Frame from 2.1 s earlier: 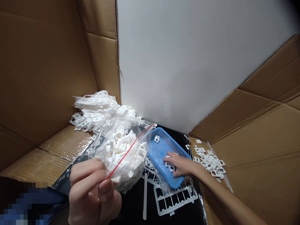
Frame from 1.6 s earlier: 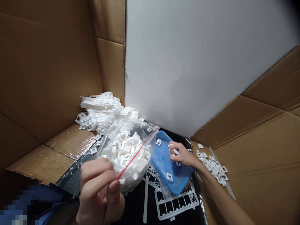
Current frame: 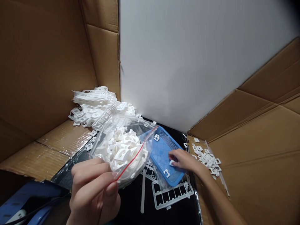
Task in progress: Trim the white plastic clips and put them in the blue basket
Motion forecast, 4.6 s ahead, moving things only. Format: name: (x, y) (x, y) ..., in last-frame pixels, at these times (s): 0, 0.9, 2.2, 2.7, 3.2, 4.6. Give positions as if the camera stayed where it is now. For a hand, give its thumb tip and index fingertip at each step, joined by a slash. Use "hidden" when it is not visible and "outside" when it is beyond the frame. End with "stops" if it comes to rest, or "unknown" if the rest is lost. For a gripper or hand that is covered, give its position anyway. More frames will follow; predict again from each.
zip bag full of white clips: (123, 154) hidden (120, 168) (117, 172) (116, 169) (122, 174)
right hand: (174, 164)/(172, 163) (168, 173)/(163, 169) (154, 135)/(156, 133) (132, 140)/(128, 147) (145, 149)/(123, 144) (157, 142)/(158, 131)

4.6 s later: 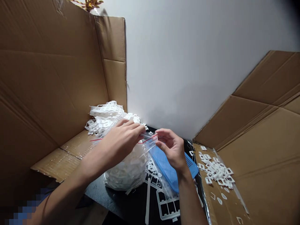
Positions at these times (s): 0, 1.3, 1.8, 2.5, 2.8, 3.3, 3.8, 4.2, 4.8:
zip bag full of white clips: (127, 167) (133, 169) (129, 168) (127, 163) (127, 162) (129, 156) (126, 160) stops
left hand: (141, 136)/(140, 139) (150, 138)/(156, 122) (143, 136)/(147, 141) (135, 135)/(137, 139) (131, 133)/(137, 138) (119, 135)/(120, 128) unknown
right hand: (155, 142)/(156, 133) (153, 134)/(154, 134) (154, 138)/(154, 142) (156, 132)/(157, 136) (156, 129)/(157, 134) (159, 128)/(159, 132) (157, 129)/(157, 133) (156, 133)/(158, 137) (163, 136)/(163, 142)

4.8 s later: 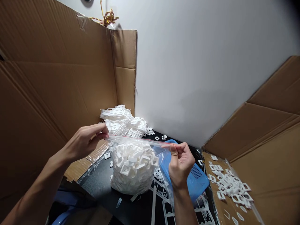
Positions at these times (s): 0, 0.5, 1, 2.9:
zip bag full of white clips: (134, 166) (140, 177) (143, 172) (134, 162)
left hand: (106, 133)/(102, 138) (155, 156)/(157, 143) (151, 143)/(160, 136) (111, 139)/(107, 139)
right hand: (171, 143)/(171, 149) (166, 145)/(165, 146) (167, 145)/(166, 146) (169, 139)/(170, 141)

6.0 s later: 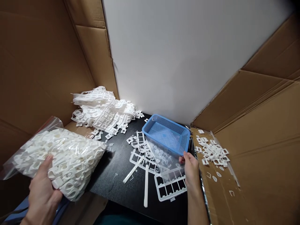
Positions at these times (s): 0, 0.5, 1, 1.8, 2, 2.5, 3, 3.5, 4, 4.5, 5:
zip bag full of white clips: hidden (62, 156) (63, 150) (65, 148) (64, 149) (62, 149) (75, 156) stops
empty clear plastic bag: (166, 161) (166, 161) (166, 161) (173, 155) (171, 149) (174, 148) stops
molded sheet of white clips: hidden hidden hidden hidden hidden hidden hidden (116, 110) (118, 110) (125, 97) (147, 152)
white-handled craft knife: (146, 186) (146, 186) (146, 186) (146, 186) (146, 186) (146, 186) (146, 186) (146, 186) (146, 186) (141, 195) (149, 178)
right hand: (184, 151)/(183, 159) (185, 151)/(181, 151) (166, 182)/(163, 174) (175, 167)/(165, 157) (176, 155)/(169, 149) (172, 158)/(164, 151) (164, 152)/(165, 146) (160, 162)/(157, 155) (156, 167)/(150, 163) (143, 179)/(146, 182) (161, 184)/(152, 184)

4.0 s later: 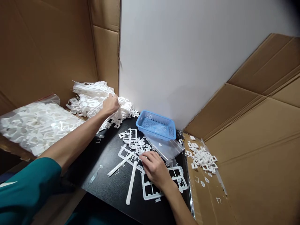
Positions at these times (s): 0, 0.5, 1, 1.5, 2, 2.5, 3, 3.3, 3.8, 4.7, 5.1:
molded sheet of white clips: (115, 103) (125, 87) (137, 143) (143, 151) (143, 153) (144, 153) (143, 153) (143, 152) (145, 154) (145, 152) (143, 148)
white-handled craft knife: (132, 182) (124, 190) (135, 165) (170, 148) (168, 153) (167, 159) (156, 168) (149, 170) (171, 165) (180, 163) (180, 157)
left hand: (121, 103)/(118, 100) (123, 74)/(124, 79) (145, 125)/(144, 129) (148, 143)/(147, 141) (148, 144)/(147, 144) (148, 145)/(144, 148) (148, 147)/(144, 150) (148, 146)/(146, 147) (148, 146)/(148, 148) (147, 146)/(147, 146) (141, 146)/(146, 141)
right hand: (145, 161)/(139, 156) (129, 172)/(131, 175) (147, 170)/(138, 168) (159, 144)/(160, 143) (157, 149)/(156, 146) (156, 151)/(153, 147) (150, 153)/(149, 148) (148, 152)/(148, 150) (166, 147)/(164, 148) stops

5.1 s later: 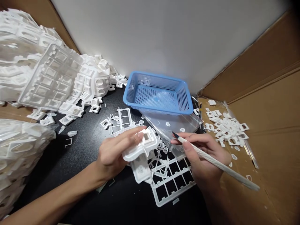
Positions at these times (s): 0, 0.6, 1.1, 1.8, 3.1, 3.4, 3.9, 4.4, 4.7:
molded sheet of white clips: (141, 150) (143, 153) (144, 155) (144, 157) (144, 154) (144, 153) (144, 153) (146, 154) (147, 154)
white-handled craft knife: (215, 161) (202, 171) (194, 172) (193, 168) (191, 163) (191, 161) (187, 169) (176, 186) (176, 185)
left hand: (137, 144)/(144, 137) (137, 147)/(146, 146) (139, 151)/(146, 147) (140, 152)/(146, 146) (141, 146)/(148, 142) (140, 146)/(148, 142) (141, 146)/(148, 141) (141, 146)/(150, 142) (145, 150)/(151, 144)
right hand: (183, 141)/(184, 142) (166, 155)/(167, 157) (162, 155)/(163, 159) (161, 154)/(163, 157) (160, 150)/(164, 155) (160, 149)/(164, 154) (158, 152)/(161, 156) (160, 156)/(156, 161) (161, 155)/(157, 160)

